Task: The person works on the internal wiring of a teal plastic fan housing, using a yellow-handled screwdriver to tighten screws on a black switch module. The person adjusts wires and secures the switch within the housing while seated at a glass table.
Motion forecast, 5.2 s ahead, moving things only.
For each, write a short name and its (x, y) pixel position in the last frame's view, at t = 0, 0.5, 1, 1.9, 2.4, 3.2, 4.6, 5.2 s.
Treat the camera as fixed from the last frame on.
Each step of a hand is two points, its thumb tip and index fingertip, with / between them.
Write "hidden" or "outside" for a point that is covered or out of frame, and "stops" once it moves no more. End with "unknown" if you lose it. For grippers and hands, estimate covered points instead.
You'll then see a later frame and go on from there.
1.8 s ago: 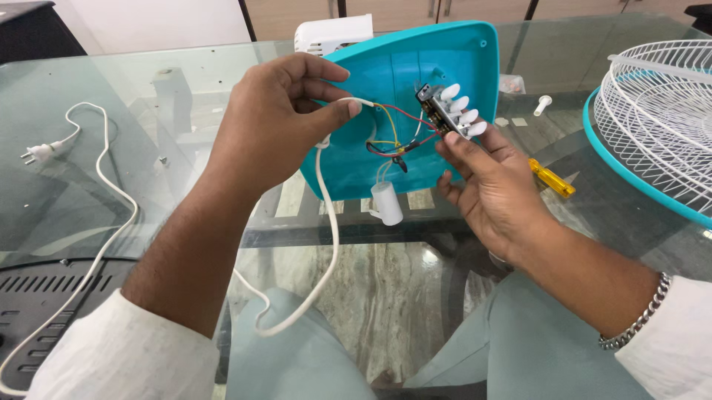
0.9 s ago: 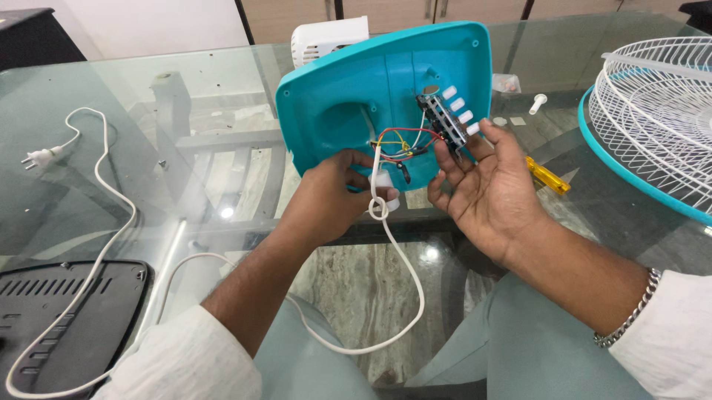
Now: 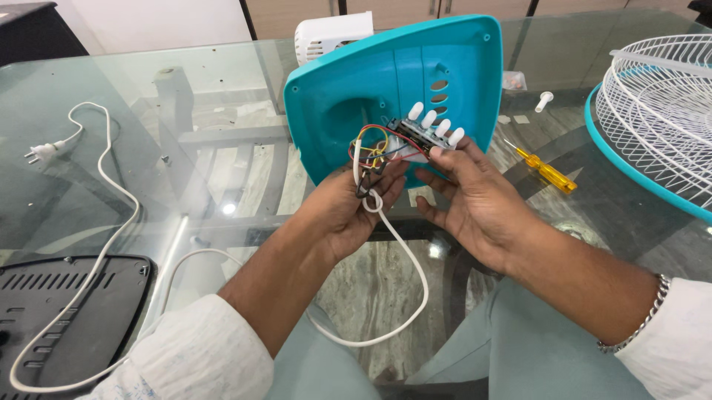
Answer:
black switch module with white buttons: (426, 133) (449, 120) (448, 124) (457, 129) (448, 121) (441, 121) (441, 116) (430, 119)
white cylindrical capacitor: (405, 151) (407, 136) (407, 136) (422, 168) (345, 110) hidden (378, 200) (378, 200)
white power cord with plug: (416, 313) (418, 316) (419, 323) (430, 336) stops
left hand: (380, 156)/(391, 152) (347, 130)/(340, 125) (390, 147)/(392, 135) (395, 167)/(417, 151) (361, 143)/(346, 84) (413, 127)/(379, 99) (423, 98)/(419, 87) (391, 117)/(394, 105)
right hand: (436, 152)/(430, 138) (461, 130)/(447, 128) (462, 132)/(449, 136) (472, 146)/(468, 128) (460, 140)/(469, 131) (467, 136)/(461, 131) (457, 148)/(454, 142) (474, 134)/(469, 122)

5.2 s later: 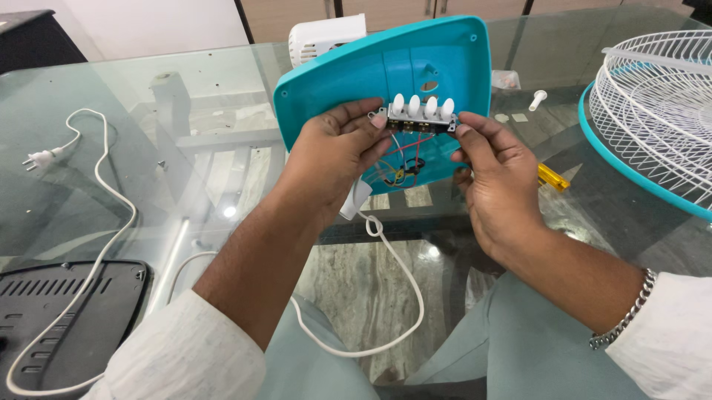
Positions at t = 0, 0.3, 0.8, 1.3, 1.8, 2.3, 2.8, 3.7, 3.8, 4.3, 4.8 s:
black switch module with white buttons: (418, 119) (411, 120) (413, 120) (418, 122) (419, 123) (425, 120) (426, 123) (436, 117) (434, 119) (436, 114) (437, 107)
left hand: (379, 118)/(383, 106) (372, 120)/(378, 110) (373, 122)/(376, 102) (378, 119)/(383, 109) (407, 106)/(400, 103) (430, 93)/(414, 89) (443, 101)/(434, 93) (426, 87)/(434, 72) (424, 88)/(433, 73) (435, 81)/(431, 73) (440, 109)/(440, 77)
right hand: (462, 133)/(457, 121) (456, 135)/(454, 122) (458, 130)/(455, 118) (474, 123)/(461, 122) (518, 81)/(527, 85) (463, 135)/(465, 121) (423, 153)/(454, 138) (438, 156)/(440, 139) (439, 150)/(434, 137) (485, 124)/(515, 98) (459, 130)/(475, 106)

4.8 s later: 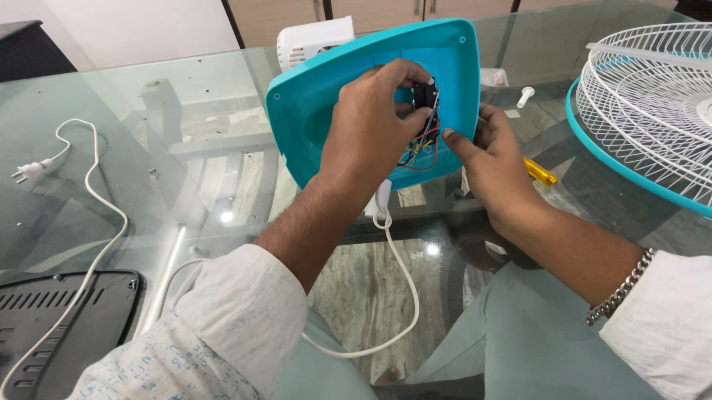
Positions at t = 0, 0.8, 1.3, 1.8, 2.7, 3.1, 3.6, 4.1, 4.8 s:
teal plastic fan housing: (376, 107) (363, 110) (367, 111) (365, 111) (363, 109) (365, 112) (361, 108) (396, 113) (364, 111)
black switch module with white buttons: (425, 108) (413, 109) (416, 109) (413, 110) (415, 106) (415, 109) (411, 102) (453, 100) (430, 94)
left hand: (428, 110)/(427, 79) (414, 113)/(399, 64) (417, 116)/(395, 99) (406, 119)/(395, 114) (406, 117)/(399, 117) (407, 122)/(395, 122) (244, 147)/(241, 144) (42, 268)/(42, 255) outside
right hand: (448, 130)/(463, 106) (434, 147)/(452, 111) (430, 144)/(454, 111) (435, 140)/(466, 124) (429, 152)/(432, 137) (428, 150)/(432, 140) (425, 142)/(431, 131) (462, 137)/(462, 137) (436, 128)/(439, 135)

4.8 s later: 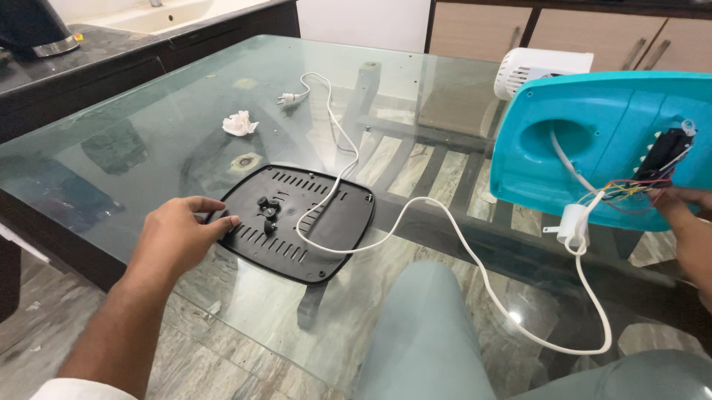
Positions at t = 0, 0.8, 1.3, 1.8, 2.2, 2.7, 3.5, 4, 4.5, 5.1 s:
teal plastic fan housing: (610, 150) (580, 144) (580, 146) (571, 146) (582, 145) (585, 145) (585, 146) (586, 141) (608, 146) (598, 146)
black switch module with white buttons: (664, 156) (624, 149) (625, 152) (616, 150) (622, 152) (623, 152) (623, 152) (628, 149) (659, 161) (657, 161)
left hand: (236, 220)/(219, 209) (228, 221)/(229, 208) (235, 215)/(245, 201) (235, 221)/(248, 214) (261, 189)/(259, 183) (298, 185)/(281, 172) (283, 170)/(273, 153) (458, 162)/(449, 143) (627, 173)/(616, 147) (652, 145)/(645, 127)
right hand: (659, 190)/(652, 198) (627, 193)/(624, 194) (626, 195)/(621, 199) (616, 190)/(614, 197) (618, 187)/(618, 193) (620, 194)/(625, 196) (618, 195)/(623, 196) (622, 191)/(629, 187) (670, 191)/(690, 179) (671, 168)/(669, 150)

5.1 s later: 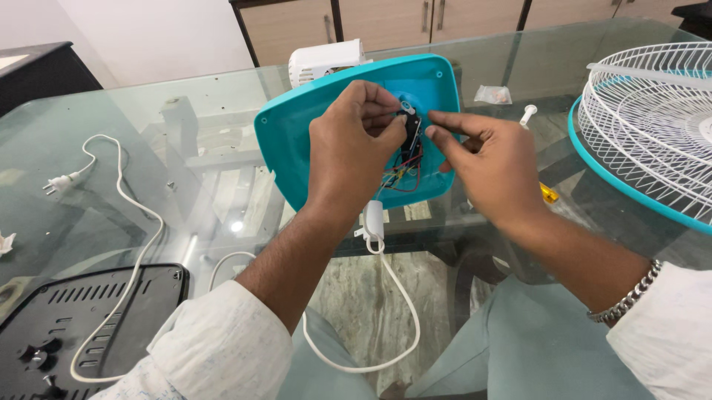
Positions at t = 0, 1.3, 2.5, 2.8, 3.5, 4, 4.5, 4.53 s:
left hand: (402, 119)/(391, 104) (415, 107)/(388, 61) (418, 100)/(388, 49) (421, 103)/(395, 52) (423, 106)/(416, 63) (418, 103)/(419, 63) (414, 112)/(389, 55) (414, 112)/(388, 55)
right hand: (430, 133)/(428, 115) (426, 132)/(424, 119) (428, 131)/(424, 117) (428, 131)/(424, 118) (428, 135)/(448, 124) (424, 131)/(452, 96) stops

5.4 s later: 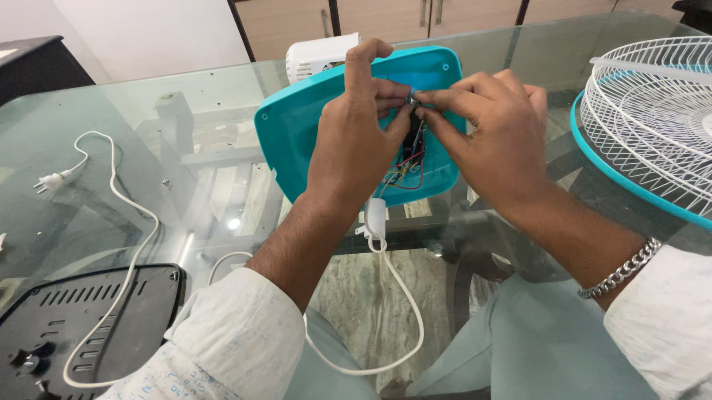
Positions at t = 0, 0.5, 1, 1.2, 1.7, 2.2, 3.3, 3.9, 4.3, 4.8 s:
black switch module with white buttons: (413, 133) (410, 133) (409, 130) (410, 129) (414, 122) (410, 118) (410, 125) stops
yellow-handled screwdriver: (543, 184) (543, 184) (543, 184) (543, 184) (543, 184) (519, 164) (438, 120) (451, 125) stops
left hand: (408, 109)/(385, 52) (400, 109)/(375, 58) (397, 131)/(368, 95) (397, 134)/(370, 100) (416, 137)/(389, 95) (423, 133)/(403, 79) (400, 116)/(386, 46) stops
right hand: (423, 116)/(426, 103) (421, 111)/(434, 106) (414, 111)/(423, 98) (416, 109)/(427, 101) (470, 116)/(502, 99) (507, 172)/(518, 158) (454, 139)/(449, 124) (452, 139)/(433, 107) (445, 134)/(434, 113) (446, 148)/(430, 116)

